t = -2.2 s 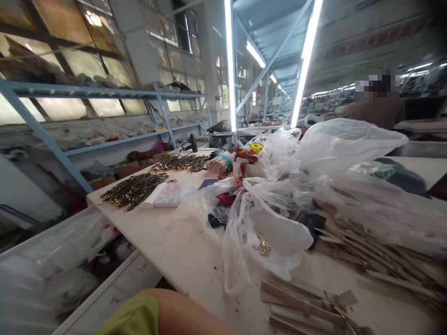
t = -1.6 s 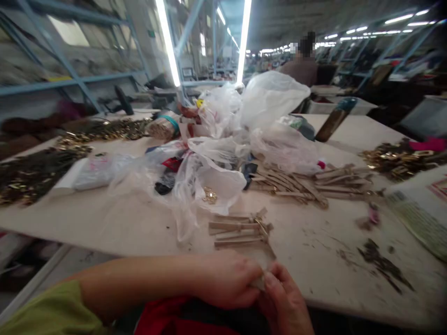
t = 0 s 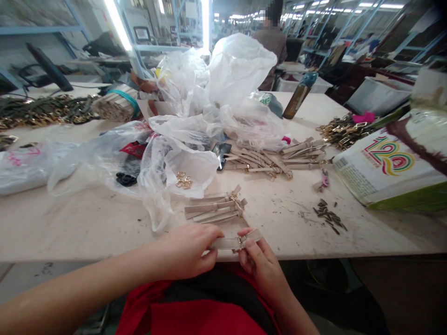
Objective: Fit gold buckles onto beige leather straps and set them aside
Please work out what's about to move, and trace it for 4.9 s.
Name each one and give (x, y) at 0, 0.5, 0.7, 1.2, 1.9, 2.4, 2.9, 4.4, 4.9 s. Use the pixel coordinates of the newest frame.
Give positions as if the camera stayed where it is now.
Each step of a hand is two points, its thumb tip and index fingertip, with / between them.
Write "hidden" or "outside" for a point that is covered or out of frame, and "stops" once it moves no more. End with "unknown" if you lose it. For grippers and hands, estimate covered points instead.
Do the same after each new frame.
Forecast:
beige leather strap with gold buckle: (232, 243) (235, 239) (237, 242) (242, 248) (243, 248) (233, 197) (224, 192) hidden hidden
bunch of beige leather straps: (215, 208) (215, 208) (215, 208) (215, 208) (215, 208) (215, 208) (215, 208) (220, 201) (242, 199)
right hand: (245, 238)/(238, 236) (231, 238)/(229, 240) unknown

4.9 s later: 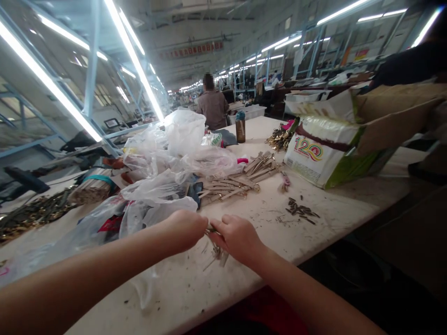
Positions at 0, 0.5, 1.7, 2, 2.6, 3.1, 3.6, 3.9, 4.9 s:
bunch of beige leather straps: (212, 234) (223, 223) (270, 161) (268, 162) (264, 167) stops
beige leather strap with gold buckle: hidden hidden hidden hidden (229, 191) (222, 223) (216, 267) (217, 273) hidden
left hand: (194, 234)/(199, 236) (207, 222)/(206, 224) (263, 167)/(268, 159) (264, 170)/(266, 159) (230, 195)/(231, 194) (209, 230)/(212, 231) (224, 272)/(218, 271) (222, 275)/(216, 277) unknown
right hand: (210, 233)/(212, 224) (219, 225)/(224, 223) unknown

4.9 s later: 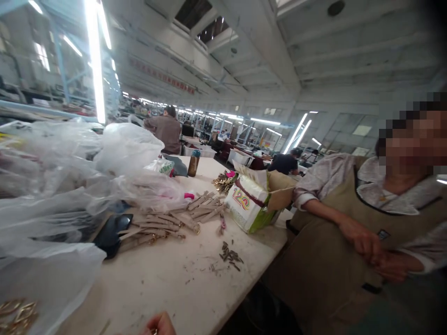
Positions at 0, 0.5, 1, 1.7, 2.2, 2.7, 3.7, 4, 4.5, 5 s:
beige leather strap with gold buckle: hidden hidden outside outside outside outside (150, 304) (139, 307) stops
beige leather strap with gold buckle: hidden hidden hidden hidden hidden hidden hidden hidden (157, 229) outside

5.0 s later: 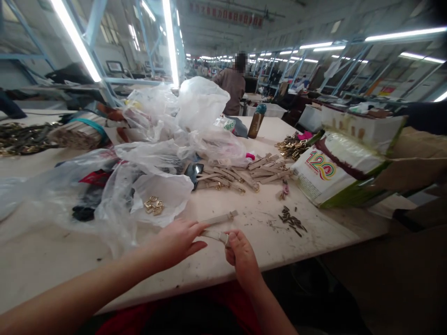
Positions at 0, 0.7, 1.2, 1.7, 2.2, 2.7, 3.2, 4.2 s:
beige leather strap with gold buckle: (214, 236) (216, 267) (215, 269) (214, 271) (213, 273) (212, 276) (213, 276) (202, 260)
left hand: (204, 241)/(211, 228) (210, 283)/(203, 278) unknown
right hand: (231, 233)/(226, 237) (205, 269)/(202, 283) (210, 269)/(202, 288) (207, 269)/(206, 284) (214, 267)/(218, 288) (213, 267)/(219, 287) (215, 268)/(222, 288) (212, 270)/(221, 246)

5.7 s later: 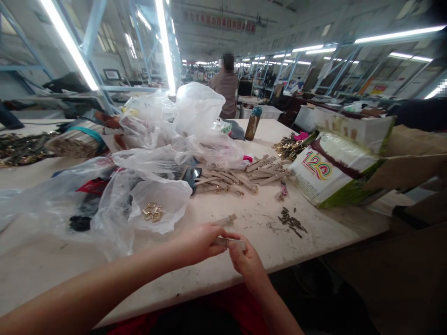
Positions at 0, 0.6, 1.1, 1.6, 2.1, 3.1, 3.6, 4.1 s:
beige leather strap with gold buckle: (226, 243) (211, 230) (217, 209) (203, 219) stops
beige leather strap with gold buckle: hidden hidden hidden (223, 176) (228, 205) (207, 284) (212, 275) (213, 270)
left hand: (222, 249)/(227, 241) (212, 233)/(207, 237) (209, 210)/(209, 217) (226, 173)/(224, 175) (226, 207)/(226, 201) (201, 297)/(198, 294) (201, 281)/(210, 277) (198, 279)/(213, 273)
right hand: (233, 241)/(230, 235) (214, 239)/(213, 224) (252, 214)/(249, 210) (260, 212)/(254, 211) (263, 213)/(248, 208) (212, 272)/(216, 289) (218, 263)/(224, 283) (223, 260)/(230, 279)

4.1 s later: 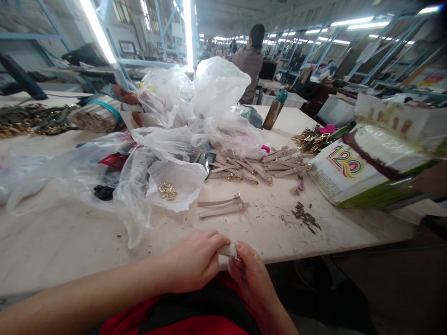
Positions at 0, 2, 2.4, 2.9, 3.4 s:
beige leather strap with gold buckle: (228, 250) hidden (235, 199) (247, 211) (235, 214)
right hand: (239, 242)/(242, 260) (300, 240)/(292, 250) (273, 240)/(262, 239) (247, 216)/(241, 227) (248, 213)/(249, 220)

